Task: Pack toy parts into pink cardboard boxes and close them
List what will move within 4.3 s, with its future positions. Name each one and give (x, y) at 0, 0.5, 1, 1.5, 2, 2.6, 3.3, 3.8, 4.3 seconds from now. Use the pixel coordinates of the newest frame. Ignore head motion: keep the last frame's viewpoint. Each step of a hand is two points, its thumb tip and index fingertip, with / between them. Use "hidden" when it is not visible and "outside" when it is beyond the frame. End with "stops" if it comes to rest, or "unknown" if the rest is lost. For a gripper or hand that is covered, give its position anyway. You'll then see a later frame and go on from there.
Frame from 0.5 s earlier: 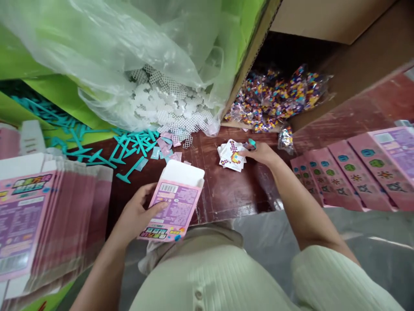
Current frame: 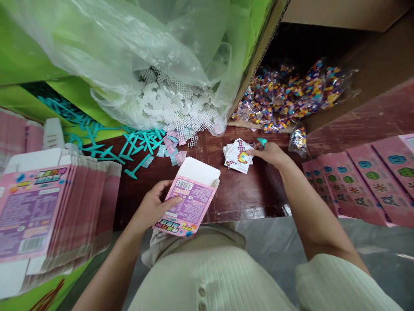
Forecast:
pink cardboard box: (186, 202) (190, 202) (186, 207) (200, 206) (178, 204) (167, 192) (187, 195) (197, 209) (187, 206)
teal plastic tool: (261, 143) (270, 134) (271, 138) (229, 164) hidden hidden hidden hidden hidden
pixel pattern card: (241, 155) (246, 148) (246, 150) (198, 172) hidden hidden hidden hidden hidden
white plastic pegboard: hidden hidden hidden hidden hidden (289, 118) (264, 142) (226, 176) (195, 178)
bag of colorful beads: (298, 141) (298, 141) (298, 141) (298, 141) (298, 141) hidden hidden (215, 166) (197, 181)
left hand: (182, 196)/(176, 185) (182, 198)/(177, 186) (180, 201)/(176, 189) (191, 201)/(184, 187) (172, 197)/(168, 189) (161, 191)/(153, 184) (179, 194)/(171, 184) (186, 211)/(179, 190) (181, 211)/(173, 192)
right hand: (246, 150)/(254, 150) (254, 140)/(257, 142) (257, 139)/(259, 141) (213, 164)/(220, 162) (172, 169)/(170, 146) (287, 120)/(282, 127) unknown

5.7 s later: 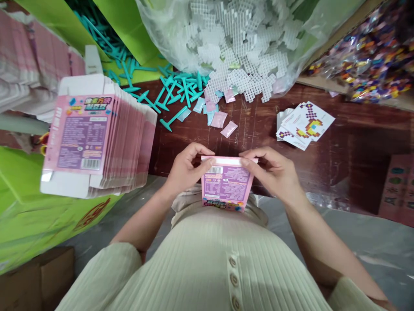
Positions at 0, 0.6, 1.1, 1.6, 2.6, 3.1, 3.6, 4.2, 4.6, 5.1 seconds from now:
pink cardboard box: (79, 134) (79, 134) (146, 137) (201, 140) (227, 169) (231, 172) (225, 169) (206, 170) (210, 172) (212, 179)
white plastic pegboard: hidden hidden hidden hidden hidden hidden hidden (227, 124) (219, 128) (167, 119)
left hand: (214, 160)/(210, 157) (218, 167)/(217, 162) unknown
right hand: (243, 161)/(242, 159) (266, 172)/(263, 168) unknown

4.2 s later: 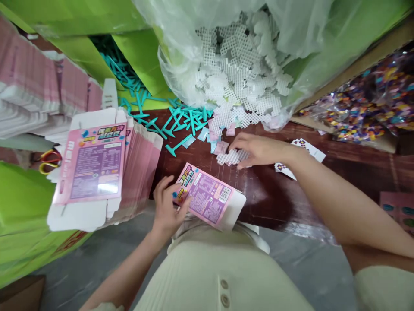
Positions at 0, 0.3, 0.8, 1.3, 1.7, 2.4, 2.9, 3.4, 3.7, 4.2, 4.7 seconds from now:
pink cardboard box: (208, 197) (213, 200) (214, 208) (213, 211) (212, 212) (215, 210) (220, 206) (219, 209) (220, 210) (225, 190) (231, 198)
white plastic pegboard: (232, 157) (223, 159) (178, 151) (192, 159) stops
teal plastic tool: hidden hidden hidden hidden hidden hidden hidden (253, 155) (236, 158) (346, 139) (395, 138)
pixel pattern card: (307, 153) (307, 153) (307, 153) (307, 153) (307, 153) (307, 153) (307, 153) (307, 153) (307, 153) (299, 155) (339, 143)
left hand: (189, 196)/(184, 185) (211, 198)/(214, 172) (216, 205)/(200, 189) (219, 211)/(202, 195) (217, 208)/(203, 193) (217, 202)/(205, 186) (222, 201)/(211, 185) (190, 147)/(188, 138) (217, 191)/(217, 164) (220, 188)/(217, 172) (233, 194)/(223, 175)
right hand: (239, 162)/(230, 148) (233, 169)/(230, 155) (188, 150)/(185, 145) (192, 134)/(188, 137) (190, 142)/(184, 144) (182, 150)/(184, 146) (225, 139)/(220, 128) (258, 158)/(256, 158) (241, 160)/(245, 156) (330, 147)/(337, 153) (366, 149)/(349, 153)

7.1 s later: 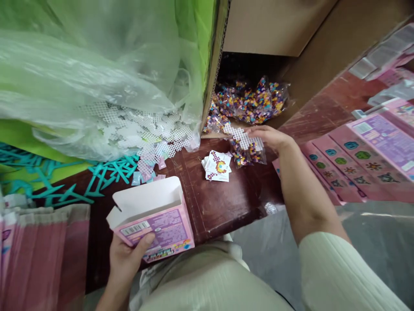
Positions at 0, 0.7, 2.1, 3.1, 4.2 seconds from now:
pink cardboard box: hidden (151, 231) (161, 257) (156, 263) (163, 283)
white plastic pegboard: (242, 136) (206, 170) (147, 228) (100, 282) hidden
bag of colorful beads: (247, 151) (207, 175) (179, 185) hidden hidden
right hand: (242, 136)/(243, 139) (225, 165)/(227, 162) (177, 197)/(172, 180) (156, 225)/(141, 223) (189, 237)/(182, 237)

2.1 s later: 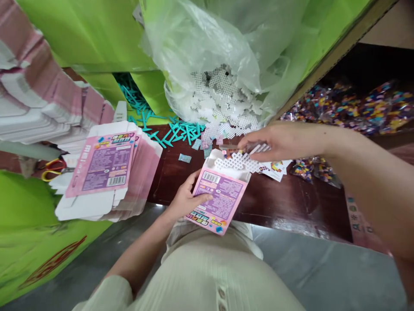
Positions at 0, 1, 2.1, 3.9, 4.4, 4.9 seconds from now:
pink cardboard box: (218, 197) (221, 195) (219, 212) hidden hidden hidden
pink cardboard box: (105, 167) (105, 167) (105, 167) (213, 186) (215, 186) (219, 192)
white plastic pegboard: (237, 162) (230, 167) hidden hidden hidden hidden
left hand: (212, 195)/(204, 171) (216, 195)/(211, 175) (207, 194)/(207, 186) (185, 186)/(174, 159) (207, 187)/(202, 166) (205, 168)/(206, 165)
right hand: (246, 161)/(241, 148) (229, 170)/(216, 164) (236, 200)/(231, 197) unknown

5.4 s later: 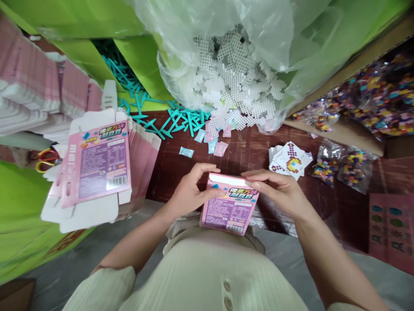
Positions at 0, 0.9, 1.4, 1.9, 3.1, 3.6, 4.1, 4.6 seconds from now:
pink cardboard box: (230, 204) (215, 204) (210, 193) (213, 200) (207, 204) (199, 205) (191, 203) (196, 184)
white plastic pegboard: hidden hidden (220, 134) (217, 153) hidden hidden hidden hidden
left hand: (222, 188)/(217, 171) (200, 186)/(199, 183) (179, 198)/(177, 191) (213, 197)/(208, 172) (200, 203)/(194, 187) (193, 206)/(186, 191) (191, 202)/(183, 189) (193, 188)/(190, 176)
right hand: (248, 183)/(246, 180) (230, 182)/(223, 184) (222, 134)/(214, 125) (224, 152)/(216, 147) (180, 124)/(185, 118) (168, 130)/(175, 126) (173, 129)/(175, 129) (302, 155)/(315, 156)

